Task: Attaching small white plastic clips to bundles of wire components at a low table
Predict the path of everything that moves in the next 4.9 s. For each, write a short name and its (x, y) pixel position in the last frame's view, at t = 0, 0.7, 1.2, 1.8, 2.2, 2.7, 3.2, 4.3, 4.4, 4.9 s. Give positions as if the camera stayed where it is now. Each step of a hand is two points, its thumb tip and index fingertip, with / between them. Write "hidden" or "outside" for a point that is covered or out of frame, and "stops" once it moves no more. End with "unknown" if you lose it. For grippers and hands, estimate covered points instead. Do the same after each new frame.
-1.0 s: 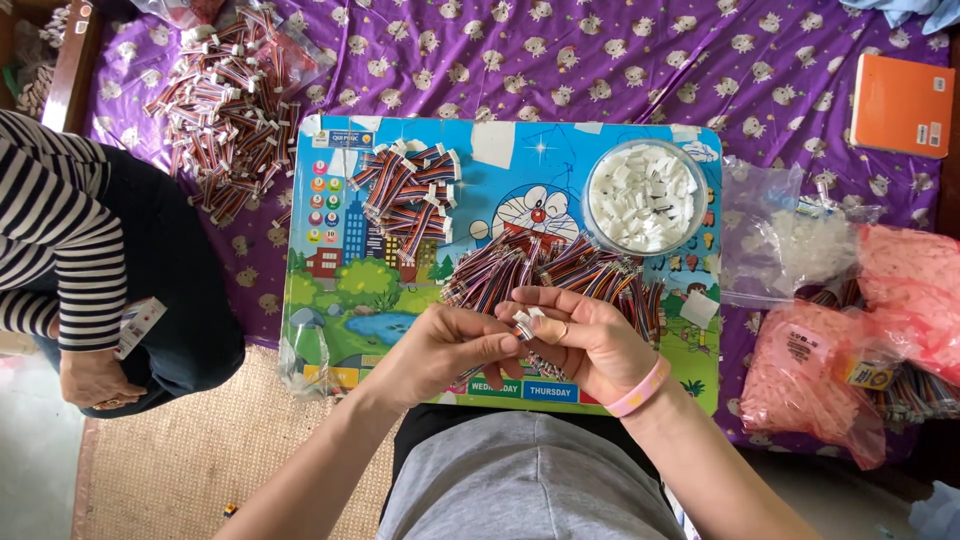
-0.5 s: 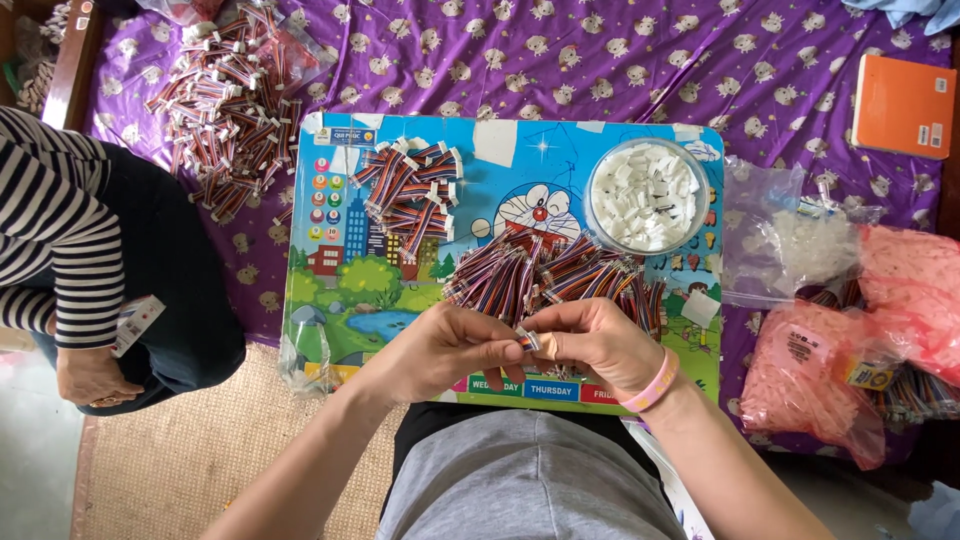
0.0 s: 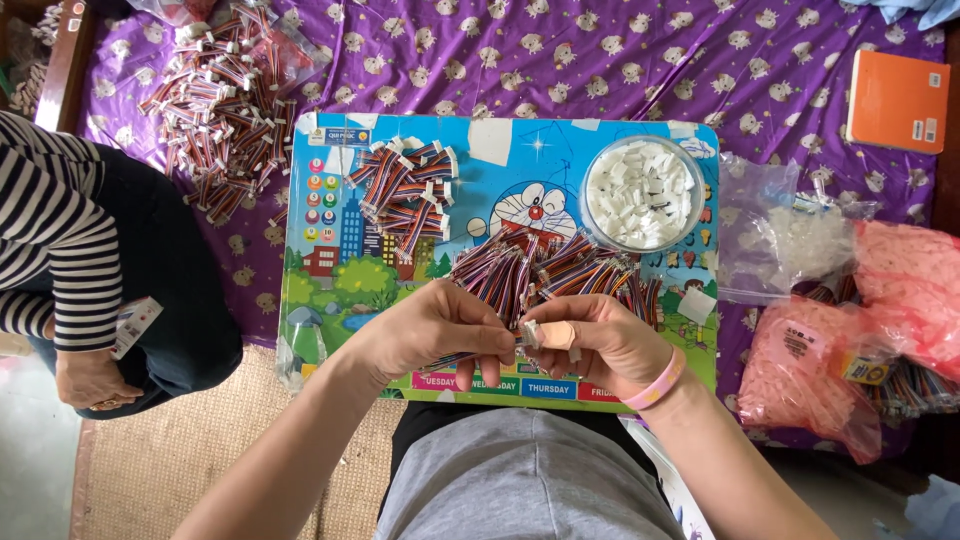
multicolored wire bundle with white clip: (523, 337) (524, 340) (522, 341) (527, 339) (525, 325) (520, 317) (515, 319) (485, 291) (494, 281) (492, 298)
left hand: (515, 346)/(517, 360) (514, 348)/(519, 353) (509, 345)/(517, 352) (512, 346)/(521, 350) (518, 332)/(521, 346) (508, 322)/(513, 346) (503, 320)/(500, 342) (497, 307)/(486, 326) (502, 304)/(483, 306) (495, 265)/(512, 265)
right hand: (542, 337)/(527, 322) (539, 339)/(529, 328) (533, 336)/(526, 324) (541, 337)/(533, 330) (528, 325)/(526, 312) (522, 317)/(521, 309) (514, 323)/(512, 314) (492, 329)/(478, 326) (500, 323)/(487, 324) (518, 343)/(500, 342)

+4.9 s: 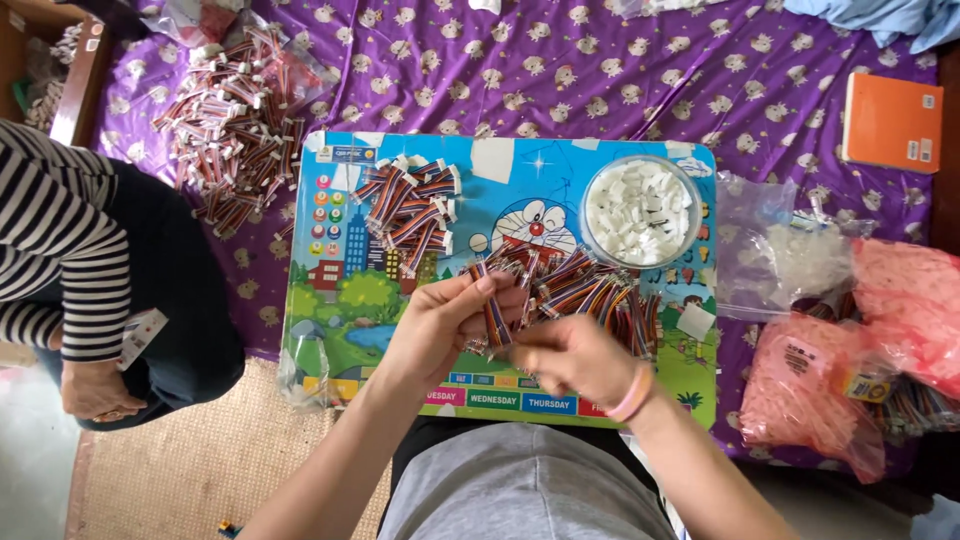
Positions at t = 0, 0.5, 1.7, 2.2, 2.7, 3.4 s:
multicolored wire bundle with white clip: (492, 312) (523, 318) (533, 359) (527, 353) (525, 360) (521, 365)
left hand: (495, 280)/(511, 280) (530, 319)/(536, 336) (522, 367)/(528, 380) (525, 362)/(530, 371) (516, 372)/(515, 384) (511, 372)/(511, 385)
right hand: (517, 357)/(500, 356) (524, 297)/(520, 305) (541, 333)/(520, 326) (532, 364)/(520, 348) (541, 361)/(525, 344) (532, 366)/(517, 350)

